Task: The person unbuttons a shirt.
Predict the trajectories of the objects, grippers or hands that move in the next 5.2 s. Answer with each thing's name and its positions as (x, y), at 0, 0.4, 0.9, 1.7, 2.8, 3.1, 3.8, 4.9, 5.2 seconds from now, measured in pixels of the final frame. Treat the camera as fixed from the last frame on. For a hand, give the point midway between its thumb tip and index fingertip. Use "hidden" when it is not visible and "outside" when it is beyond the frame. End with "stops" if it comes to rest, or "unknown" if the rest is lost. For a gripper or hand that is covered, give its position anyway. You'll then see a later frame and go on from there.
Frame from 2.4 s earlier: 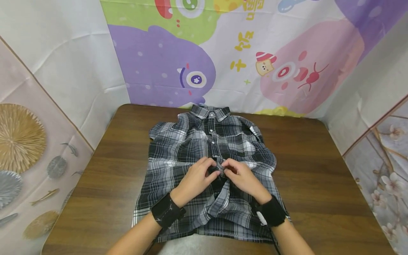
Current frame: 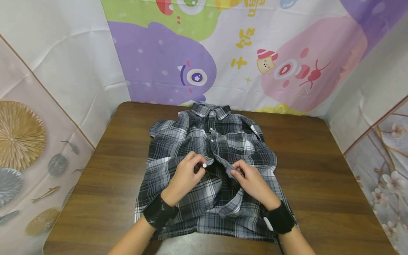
left hand: (202, 165) (197, 170) (192, 174) (191, 176) (207, 173) (208, 174) (207, 168) (216, 152) (216, 156)
right hand: (229, 169) (237, 176) (238, 180) (239, 183) (213, 163) (211, 167) (216, 162) (219, 147) (219, 151)

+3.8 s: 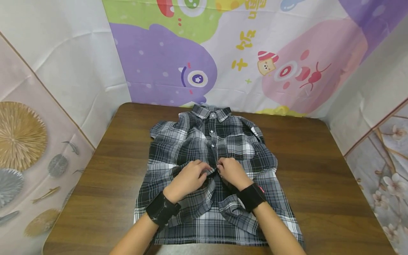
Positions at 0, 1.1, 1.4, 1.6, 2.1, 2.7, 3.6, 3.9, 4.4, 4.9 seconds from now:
left hand: (207, 169) (216, 154) (216, 157) (215, 159) (215, 159) (216, 159) (209, 157) (201, 159) (195, 175) (197, 183)
right hand: (216, 164) (219, 149) (219, 152) (219, 153) (219, 154) (219, 154) (228, 154) (234, 157) (237, 175) (238, 180)

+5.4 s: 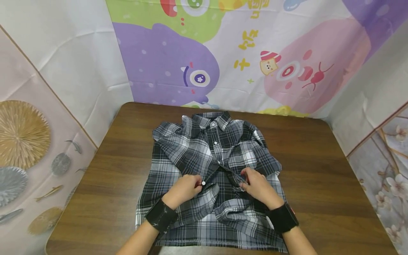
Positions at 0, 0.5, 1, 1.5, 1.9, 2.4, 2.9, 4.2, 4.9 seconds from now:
left hand: (199, 185) (199, 185) (199, 185) (200, 187) (204, 177) (216, 150) (217, 149) (215, 150) (209, 154)
right hand: (237, 176) (224, 164) (216, 163) (217, 162) (219, 156) (220, 148) (220, 147) (220, 149) (232, 152)

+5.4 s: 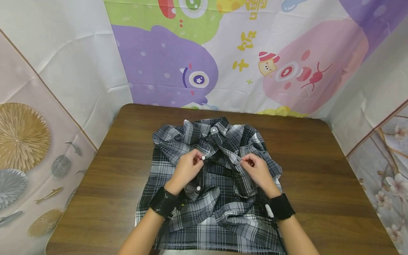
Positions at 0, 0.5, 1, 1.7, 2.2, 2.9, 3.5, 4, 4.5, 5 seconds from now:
left hand: (200, 158) (196, 165) (195, 167) (195, 172) (195, 173) unknown
right hand: (237, 160) (240, 169) (240, 171) (238, 171) (237, 169) (222, 153) (212, 155) (215, 157) (216, 151) (218, 142)

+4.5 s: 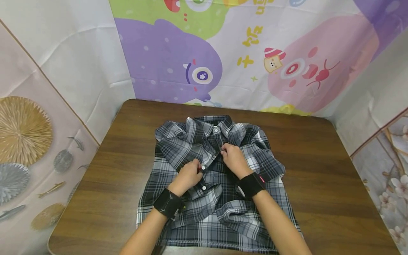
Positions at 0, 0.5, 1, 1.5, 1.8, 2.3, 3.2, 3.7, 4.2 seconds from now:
left hand: (199, 169) (210, 153) (217, 141) (219, 147) (219, 149) (220, 149) (220, 153) (218, 153) (212, 156)
right hand: (219, 149) (221, 140) (223, 138) (223, 145) (223, 146) (225, 146) (224, 149) (226, 150) (234, 155)

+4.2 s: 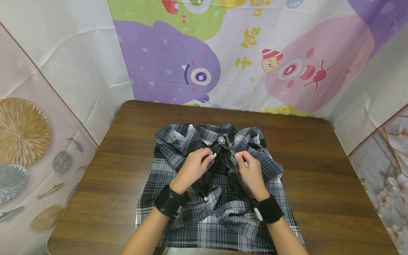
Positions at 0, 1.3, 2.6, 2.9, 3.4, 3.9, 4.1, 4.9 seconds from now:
left hand: (211, 157) (205, 180) (203, 177) (206, 171) (220, 148) (219, 146) (219, 148) (219, 151)
right hand: (232, 155) (236, 171) (221, 158) (223, 153) stops

